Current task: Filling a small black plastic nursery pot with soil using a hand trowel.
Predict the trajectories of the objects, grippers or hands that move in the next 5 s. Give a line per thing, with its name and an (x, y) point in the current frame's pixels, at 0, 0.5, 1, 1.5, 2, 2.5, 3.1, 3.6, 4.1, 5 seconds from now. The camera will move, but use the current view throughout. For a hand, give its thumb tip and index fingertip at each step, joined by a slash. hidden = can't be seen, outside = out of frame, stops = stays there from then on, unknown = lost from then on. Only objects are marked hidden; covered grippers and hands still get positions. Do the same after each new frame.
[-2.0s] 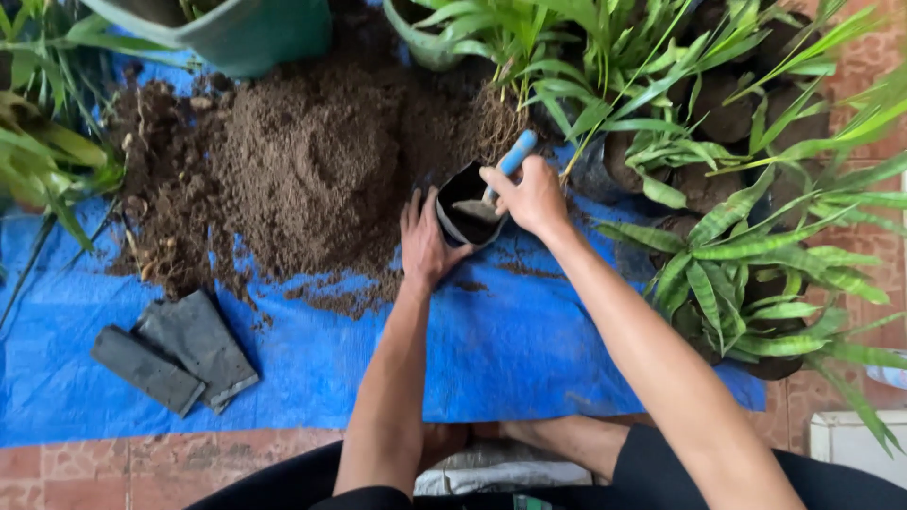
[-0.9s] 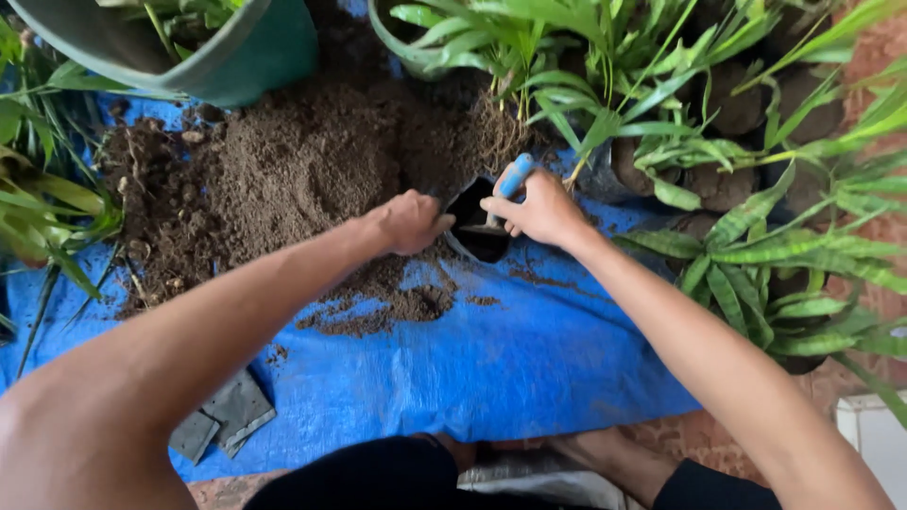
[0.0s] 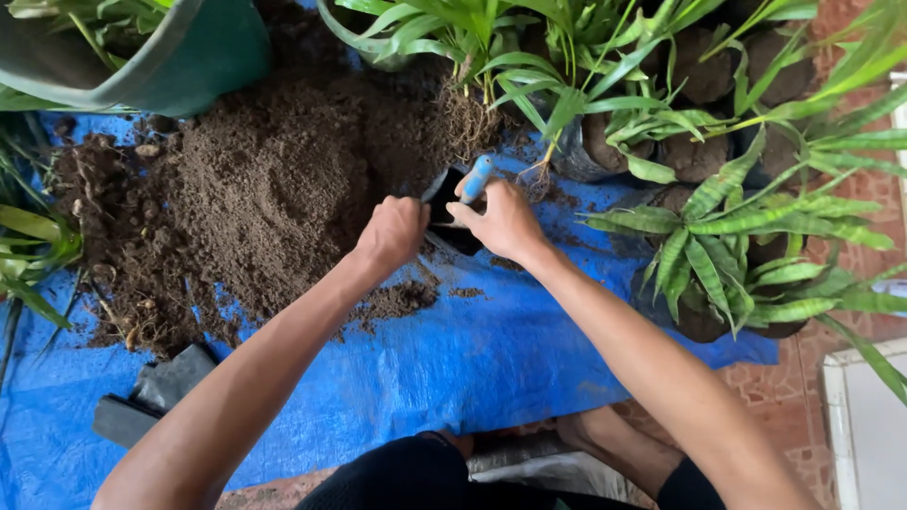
hand trowel with blue handle: (463, 201) (455, 203) (449, 207) (440, 214) (442, 223) (457, 217) (453, 206) (460, 210) (460, 214) (454, 227)
small black plastic nursery pot: (453, 213) (440, 213) (432, 220) (432, 217) (433, 222) (439, 227) (434, 217) stops
left hand: (431, 212)/(418, 234) (406, 220)/(405, 234) (407, 224)/(392, 229) (418, 224)/(408, 226) (412, 228)/(404, 227) (412, 233)/(404, 226) (407, 228)/(401, 220) (406, 220)/(401, 215) (408, 226)/(399, 219) (399, 223)/(396, 220)
right hand: (456, 208)/(462, 196) (449, 203)/(450, 193) (439, 210)/(444, 205) (431, 219)/(438, 215) (437, 224)/(438, 228) (447, 223)/(447, 217) (439, 213)/(444, 210) (450, 211)/(453, 209) (450, 216)/(453, 211) (448, 222)/(450, 218)

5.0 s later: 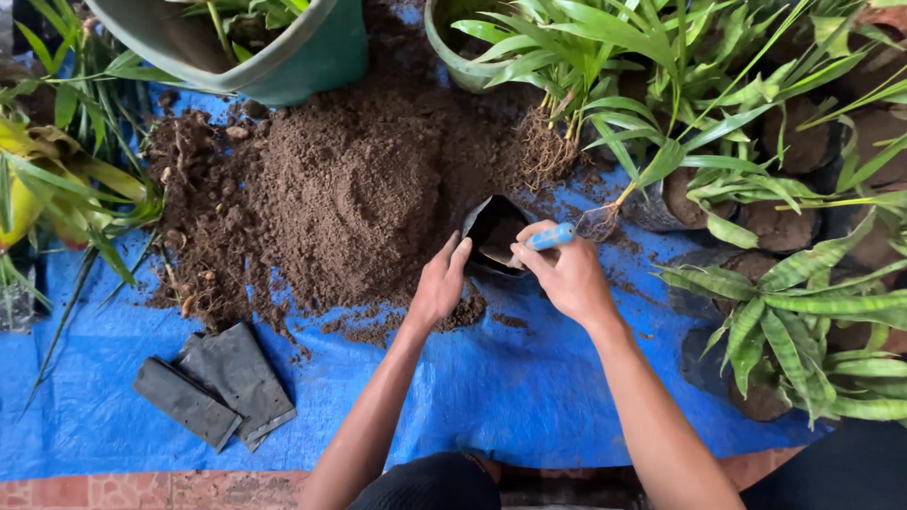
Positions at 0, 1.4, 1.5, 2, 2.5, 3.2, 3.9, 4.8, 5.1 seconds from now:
hand trowel with blue handle: (523, 251) (541, 233) (539, 236) (534, 267) (526, 251) (526, 268) (511, 272) (511, 267) (509, 276)
left hand: (467, 238)/(459, 233) (503, 281)/(457, 232) (504, 288)/(459, 237) (502, 289)/(460, 206) (505, 285)/(470, 208) stops
right hand: (519, 245)/(519, 241) (542, 224)/(546, 224) (531, 230)/(535, 229) (534, 273)/(528, 263) (522, 261)/(517, 248) (515, 275)/(516, 257) (503, 283)/(502, 279) (505, 288)/(503, 283) (505, 300)/(502, 295)

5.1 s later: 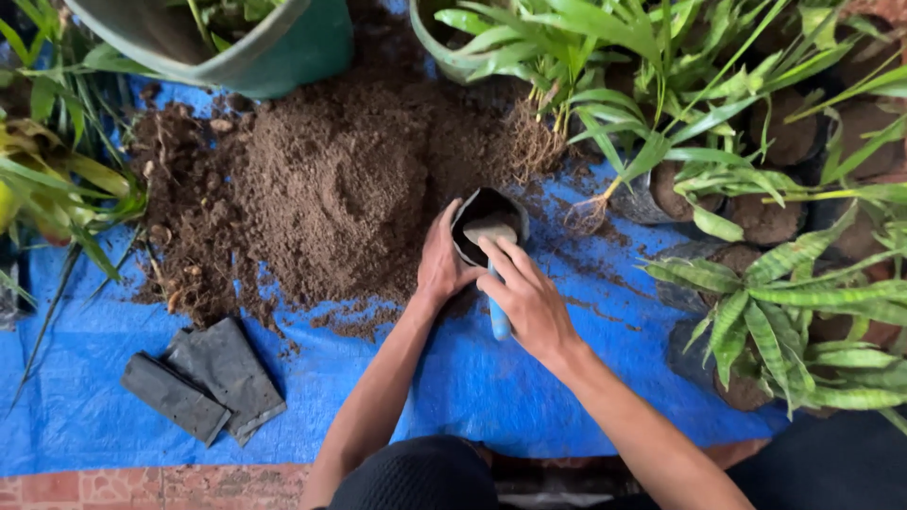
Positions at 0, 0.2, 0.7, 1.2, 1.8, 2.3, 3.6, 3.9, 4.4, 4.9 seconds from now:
hand trowel with blue handle: (495, 266) (496, 261) (508, 255) (509, 244) (497, 232) (499, 242) (496, 242) (498, 240) (499, 239) (500, 246)
right hand: (491, 290)/(488, 285) (492, 289)/(489, 279) (509, 266)/(493, 267) (519, 258)/(507, 261) (511, 246)/(491, 252) (534, 251)/(514, 260) (491, 255)/(485, 240) (488, 255)/(490, 243) (489, 242)/(489, 232) (486, 248)/(491, 238)

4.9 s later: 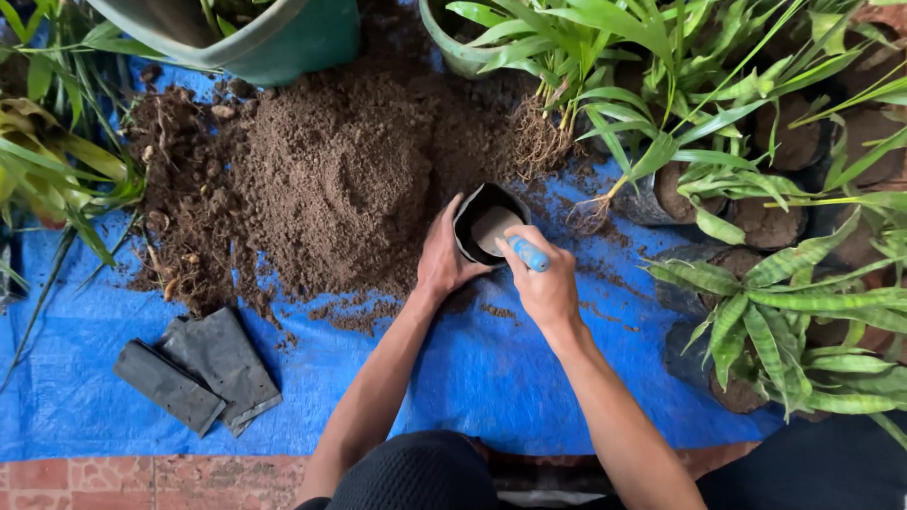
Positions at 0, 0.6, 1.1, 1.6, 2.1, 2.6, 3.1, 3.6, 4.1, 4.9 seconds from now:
hand trowel with blue handle: (512, 242) (523, 203) (528, 226) (521, 345) (527, 354) (513, 314) (477, 304) (459, 308) (460, 315) (418, 245)
left hand: (494, 271)/(459, 195) (493, 272)/(458, 193) (491, 272)/(457, 194) (416, 282)/(414, 265) (436, 321)/(423, 296) (410, 319)/(352, 303) (440, 310)/(386, 294) (443, 305)/(402, 286) (431, 293)/(406, 262) (353, 205)/(341, 169)
right hand: (497, 243)/(502, 233) (515, 191)/(538, 207) (519, 220)/(529, 220) (523, 357)/(514, 345) (543, 386)/(525, 358) (514, 337)/(513, 318) (476, 329)/(476, 309) (462, 326)/(458, 311) (467, 326)/(465, 317) (420, 266)/(426, 249)

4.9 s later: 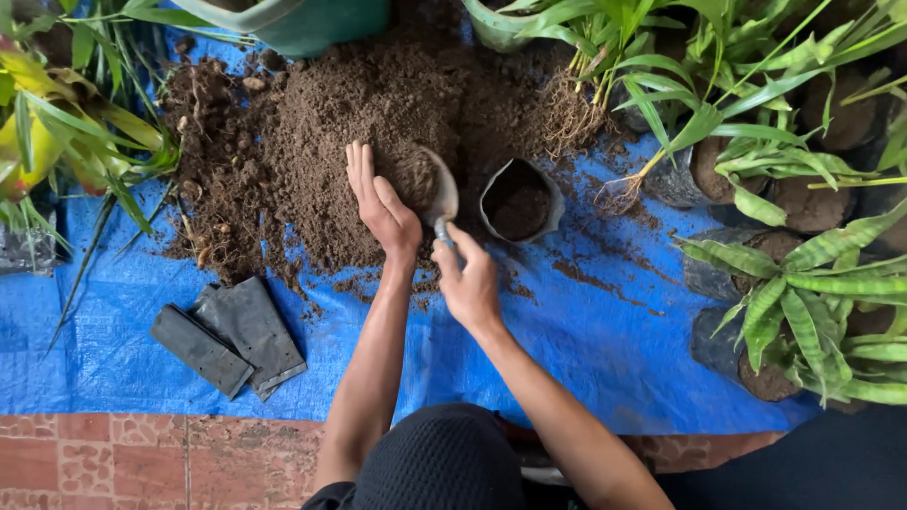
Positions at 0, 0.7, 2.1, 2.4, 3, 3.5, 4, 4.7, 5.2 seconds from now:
hand trowel with blue handle: (439, 222) (452, 220) (584, 230) (547, 206) (548, 213) (541, 216) (543, 211) stops
left hand: (376, 179)/(365, 143) (389, 190)/(392, 161) (434, 154)/(494, 148) (471, 134)/(526, 155) stops
right hand: (441, 243)/(448, 227) (459, 242)/(476, 213) (599, 239)/(605, 223) (549, 211)/(550, 195) (550, 216)/(549, 202) (536, 224)/(539, 207) (539, 213)/(546, 199) (540, 221)/(539, 206) (549, 219)/(534, 206)

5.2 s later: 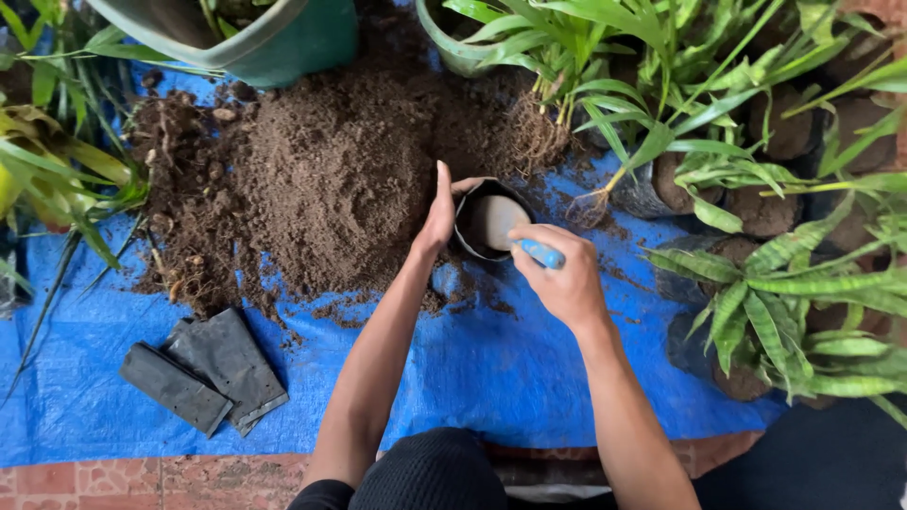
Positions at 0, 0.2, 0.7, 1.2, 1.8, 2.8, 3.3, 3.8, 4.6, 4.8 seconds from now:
right hand: (520, 245)/(506, 233) (505, 254)/(496, 243) (515, 243)/(505, 231) (517, 241)/(513, 229) (514, 236)/(511, 226) (520, 245)/(517, 235) (522, 242)/(514, 231) (519, 254)/(505, 245) (522, 258)/(509, 259) (502, 245)/(508, 235)

